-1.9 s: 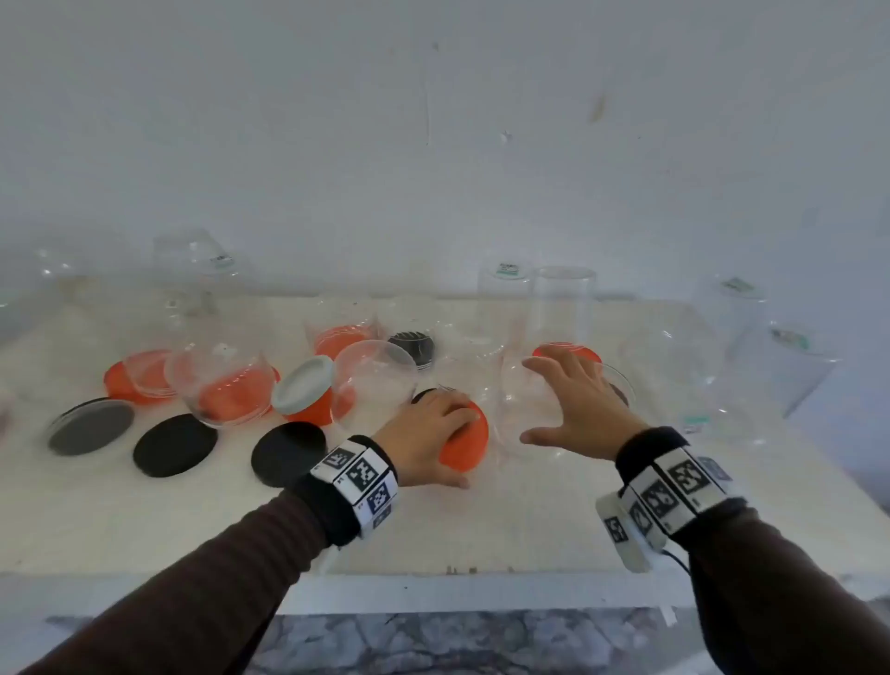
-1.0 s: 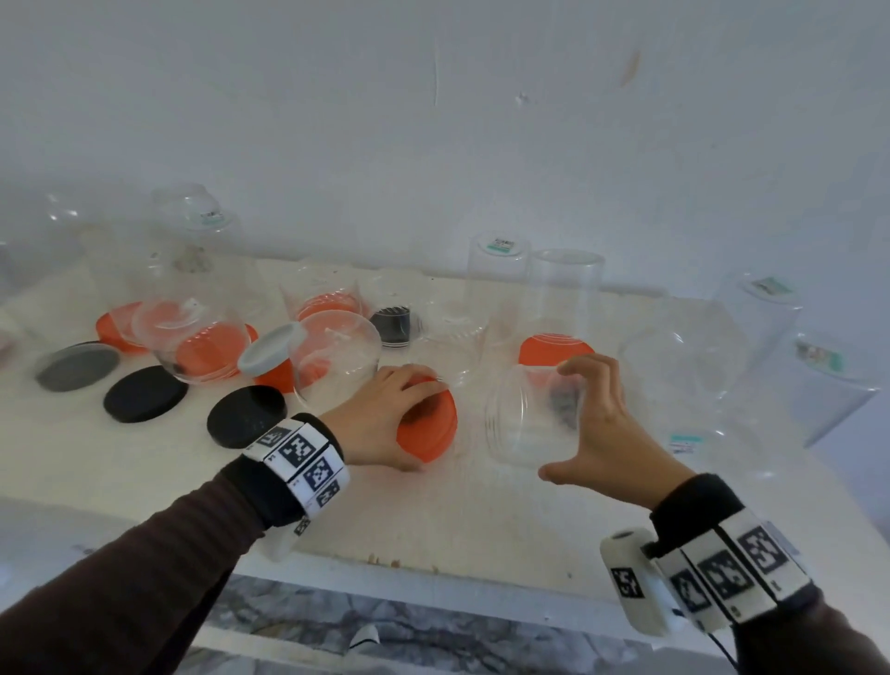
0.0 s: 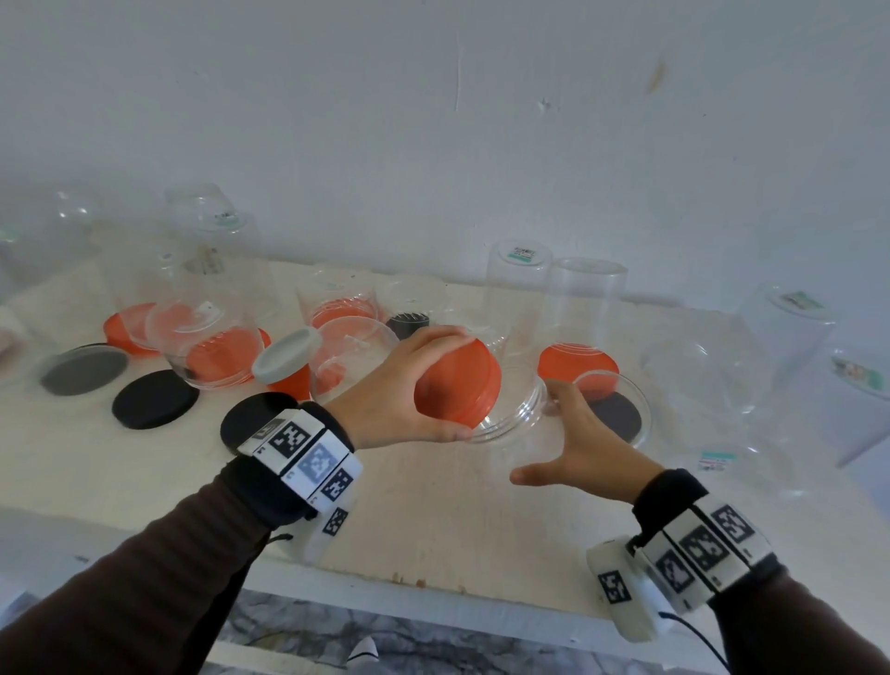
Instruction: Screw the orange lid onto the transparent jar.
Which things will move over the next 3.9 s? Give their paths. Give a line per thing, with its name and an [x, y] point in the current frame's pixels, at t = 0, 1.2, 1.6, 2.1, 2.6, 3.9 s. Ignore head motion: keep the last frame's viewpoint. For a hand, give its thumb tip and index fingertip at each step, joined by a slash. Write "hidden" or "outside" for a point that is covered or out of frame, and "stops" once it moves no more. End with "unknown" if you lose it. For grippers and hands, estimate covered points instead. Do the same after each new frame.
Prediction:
orange screw lid: [458, 383] [507, 414] [498, 421] [500, 424] stops
short transparent jar: [517, 418] [504, 466] [501, 473] stops
left hand: [473, 434]/[479, 335] [484, 477]/[487, 352] [488, 478]/[489, 379] stops
right hand: [504, 475]/[532, 379] [512, 473]/[521, 354] [497, 465]/[459, 368] [519, 465]/[451, 380] [503, 469]/[446, 382] [493, 469]/[441, 391]

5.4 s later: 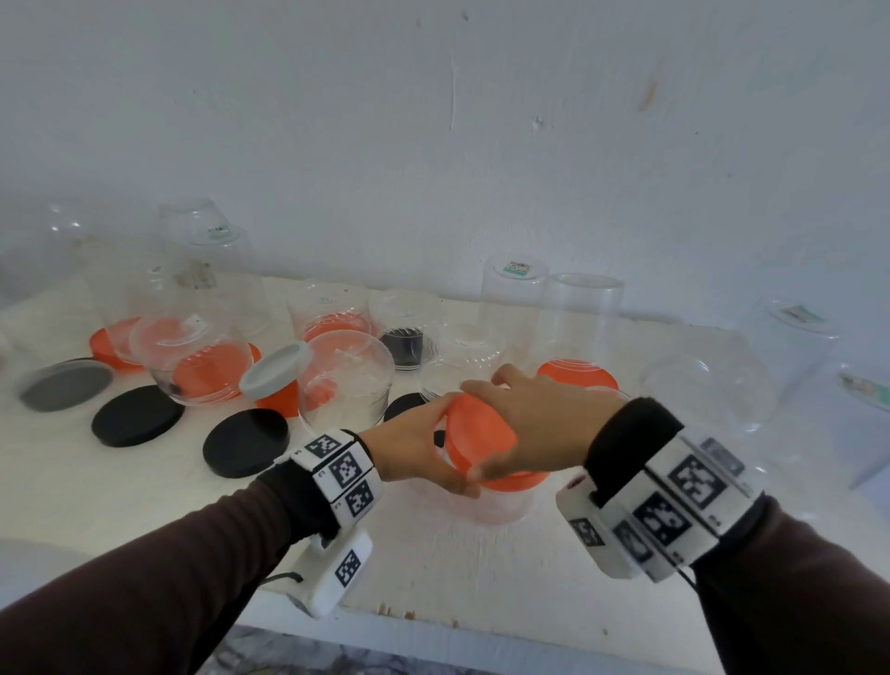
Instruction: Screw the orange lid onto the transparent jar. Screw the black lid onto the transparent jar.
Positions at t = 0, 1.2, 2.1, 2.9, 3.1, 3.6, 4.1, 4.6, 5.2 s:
orange screw lid: [489, 440] [489, 443] [451, 272] [401, 216] [400, 232] [404, 259] [411, 262] stops
short transparent jar: [492, 495] [491, 500] [419, 325] [381, 241] [391, 261] [401, 291] [411, 298] stops
left hand: [481, 496]/[484, 403] [471, 495]/[486, 403] [391, 292]/[394, 250] [370, 298]/[363, 278] [369, 296]/[364, 276] [369, 295]/[365, 273] [369, 294]/[366, 279] [370, 296]/[360, 274] [364, 425]/[393, 347]
right hand: [467, 481]/[451, 388] [487, 494]/[436, 399] [431, 326]/[421, 218] [384, 238]/[403, 182] [386, 256]/[397, 205] [388, 278]/[393, 241] [381, 240]/[388, 209] [410, 265]/[407, 241] [442, 394]/[426, 320]

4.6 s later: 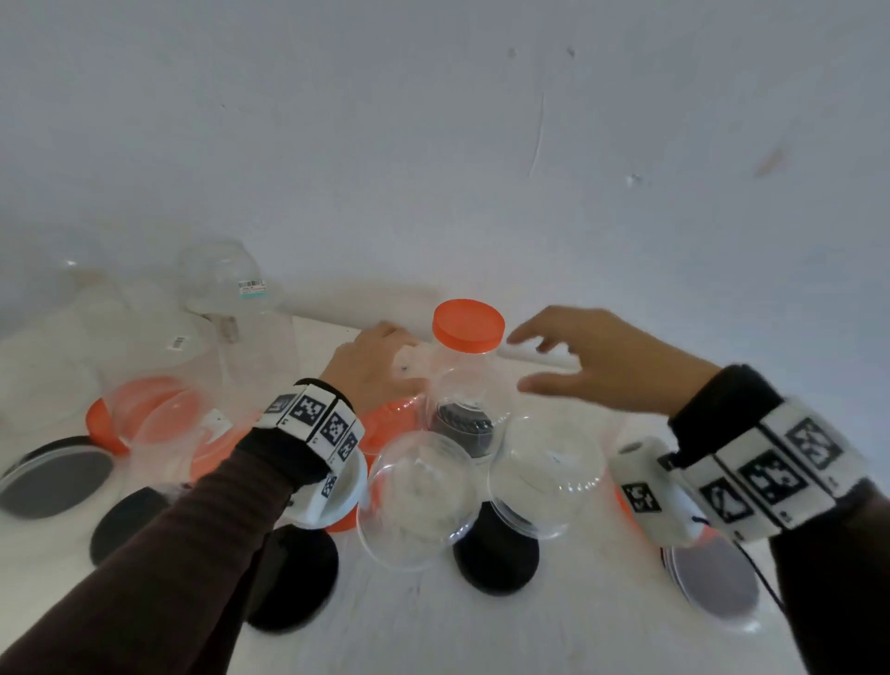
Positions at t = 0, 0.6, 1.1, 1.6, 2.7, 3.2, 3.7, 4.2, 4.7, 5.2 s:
black screw lid: [496, 550] [496, 550] [496, 550] [496, 550] [565, 544] [540, 464] [529, 440] [544, 462] [572, 508] [600, 541]
tall narrow transparent jar: [597, 388] [597, 388] [597, 388] [597, 388] [597, 388] [597, 388] [583, 395] [622, 384] [685, 472] [650, 557]
round ribbed transparent jar: [545, 473] [545, 496] [606, 527] [607, 528] [615, 526] [615, 526] [615, 526] [615, 526] [615, 526] hidden
left hand: [437, 385]/[418, 346] [443, 577]/[471, 462] [441, 567]/[468, 463] [593, 641]/[580, 523] [596, 606]/[599, 492] [572, 517]/[565, 414] [562, 492]/[553, 396] [583, 515]/[570, 405] [615, 564]/[584, 442] [649, 593]/[618, 463]
right hand: [514, 382]/[503, 340] [532, 527]/[507, 424] [597, 572]/[564, 462] [596, 572]/[581, 456] [629, 487]/[619, 431] [602, 402]/[597, 328] [600, 422]/[574, 337] [655, 460]/[696, 362] [702, 619]/[752, 500] outside/[707, 616]

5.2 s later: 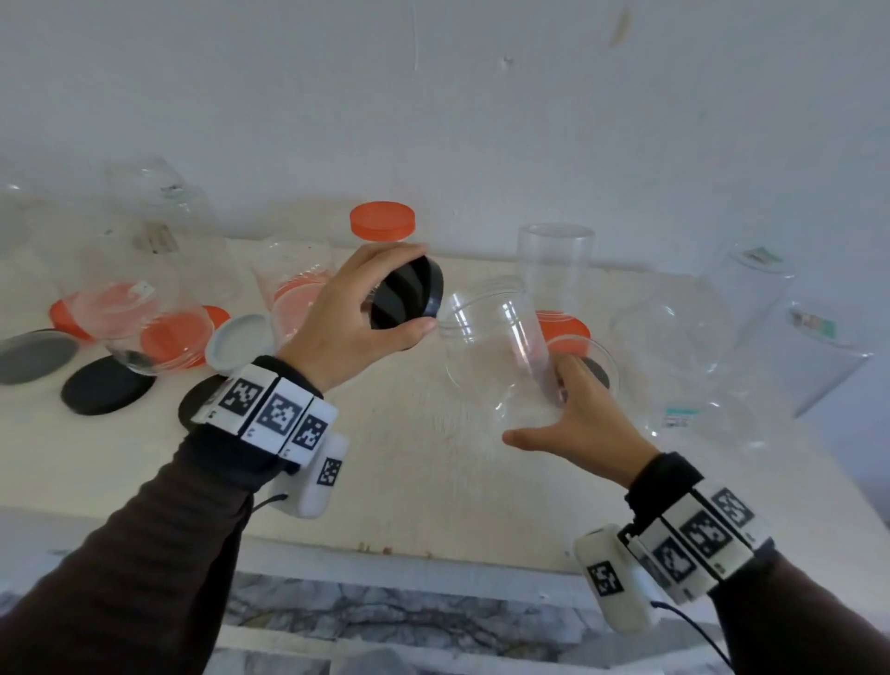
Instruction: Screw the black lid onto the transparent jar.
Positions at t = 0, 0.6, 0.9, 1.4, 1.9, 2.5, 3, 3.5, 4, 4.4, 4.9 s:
black screw lid: [406, 294] [451, 293] [491, 302] [523, 327] [514, 323] [502, 332] stops
tall narrow transparent jar: [503, 356] [511, 375] [507, 381] [505, 396] [499, 394] [492, 394] [492, 396] stops
left hand: [431, 316]/[425, 245] [474, 321]/[475, 253] [508, 328]/[520, 271] [538, 356]/[554, 306] [518, 394]/[501, 285] [521, 386]/[515, 318] [522, 399]/[516, 323] [521, 391]/[519, 320] [522, 401]/[518, 322] stops
right hand: [500, 434]/[534, 381] [495, 438]/[527, 347] [492, 424]/[520, 349] [492, 424]/[519, 355] [498, 363]/[487, 271] [515, 378]/[446, 309] [505, 385]/[446, 312] [464, 362]/[467, 298] [497, 384]/[454, 304] [525, 387]/[441, 325] [468, 373]/[467, 311]

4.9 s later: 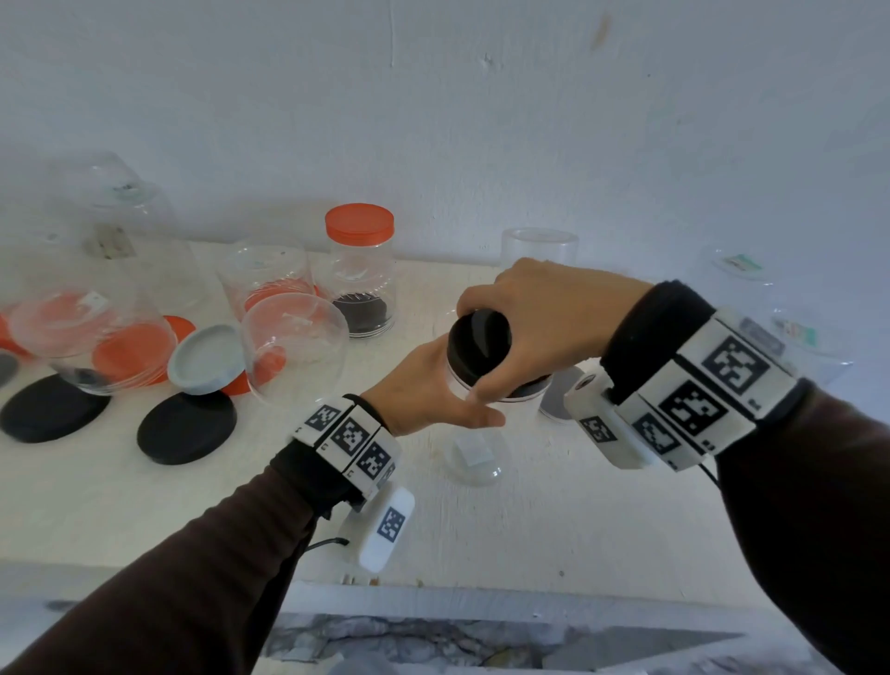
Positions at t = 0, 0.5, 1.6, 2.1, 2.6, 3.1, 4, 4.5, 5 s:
black screw lid: [491, 352] [493, 352] [492, 353] [493, 353] [494, 355] [494, 356] [498, 357] [493, 358] [497, 311]
tall narrow transparent jar: [483, 422] [482, 423] [485, 422] [485, 423] [485, 425] [485, 425] [488, 426] [488, 427] [480, 383]
left hand: [510, 418]/[508, 340] [513, 418]/[512, 342] [515, 413]/[510, 342] [515, 415]/[509, 342] [516, 417]/[511, 340] [517, 418]/[511, 340] [512, 421]/[512, 341] [518, 424]/[515, 344] [475, 380]/[477, 298]
right hand: [459, 393]/[455, 325] [496, 407]/[432, 326] [433, 375]/[481, 325] [435, 366]/[469, 315] [439, 374]/[473, 322] [453, 382]/[452, 314] [471, 395]/[447, 321] [464, 388]/[442, 319] [467, 344]/[452, 268]

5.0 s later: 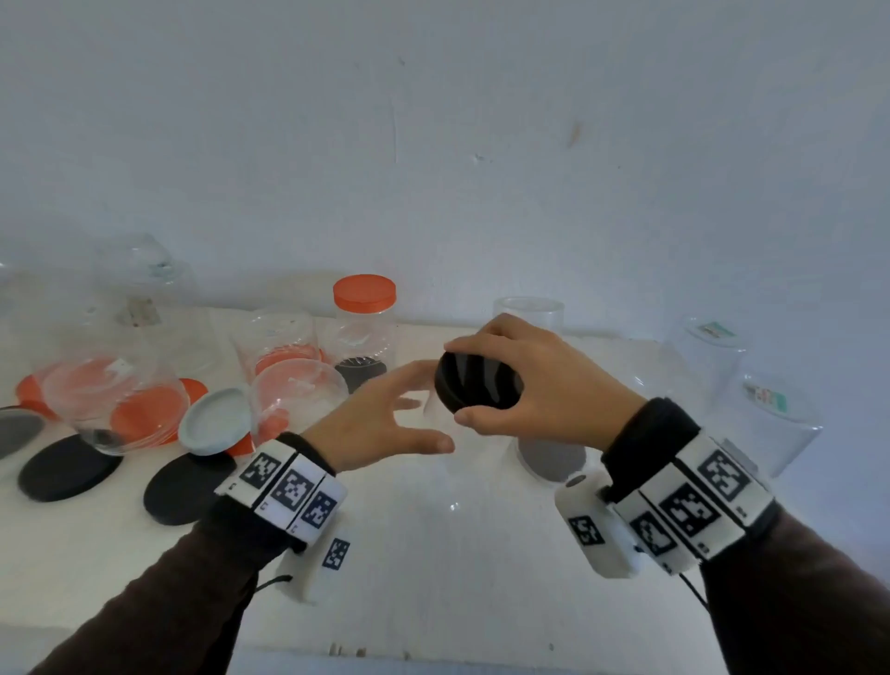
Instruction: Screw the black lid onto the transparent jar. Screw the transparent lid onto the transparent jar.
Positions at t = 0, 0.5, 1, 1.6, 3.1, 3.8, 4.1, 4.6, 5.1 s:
black screw lid: [478, 381] [477, 248] [436, 261] [429, 268] [434, 260] stops
tall narrow transparent jar: [462, 448] [435, 300] [424, 299] [427, 306] stops
wide transparent jar: [528, 316] hidden hidden hidden [524, 336] [518, 311] [552, 290] [664, 310] [668, 336]
left hand: [459, 445]/[463, 368] [349, 379]/[343, 374] [343, 390]/[340, 387] [344, 388]/[342, 381] [345, 386]/[344, 378] [342, 378]/[349, 368] [460, 407]/[467, 395] [587, 505]/[598, 422] [577, 490]/[589, 418]
right hand: [450, 412]/[439, 342] [446, 255]/[462, 212] [415, 275]/[430, 242] [412, 282]/[426, 256] [507, 326]/[522, 286] [504, 330]/[510, 256] [551, 336]/[571, 233] [660, 375]/[739, 266] [666, 409]/[738, 293]

